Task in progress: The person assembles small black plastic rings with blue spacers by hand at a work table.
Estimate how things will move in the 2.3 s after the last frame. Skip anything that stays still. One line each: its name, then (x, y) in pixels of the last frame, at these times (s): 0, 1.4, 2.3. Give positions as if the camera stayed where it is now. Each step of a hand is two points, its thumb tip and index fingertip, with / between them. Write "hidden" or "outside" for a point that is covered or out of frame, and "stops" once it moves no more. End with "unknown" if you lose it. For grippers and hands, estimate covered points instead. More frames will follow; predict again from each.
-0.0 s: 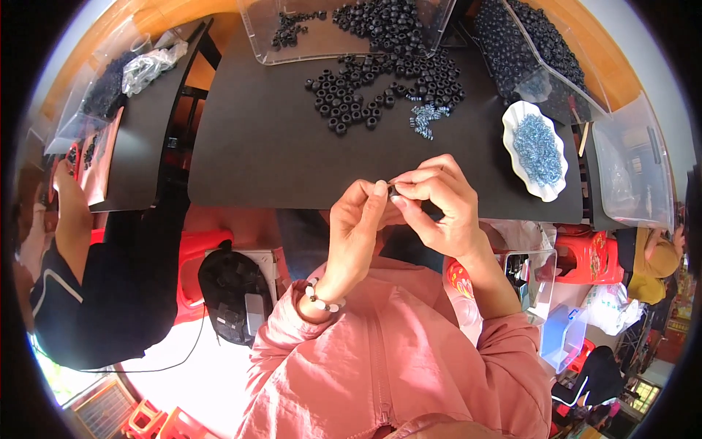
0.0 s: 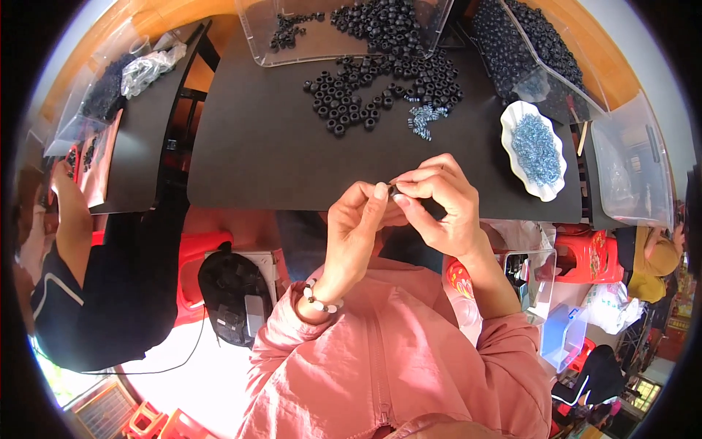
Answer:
black plastic ring with blue spacer: (393, 191) (361, 177) (395, 184)
left hand: (376, 188)/(386, 202) (358, 184)/(364, 174) (394, 195)/(394, 173)
right hand: (407, 196)/(408, 193) (363, 87)/(360, 82) (421, 175)/(413, 167)

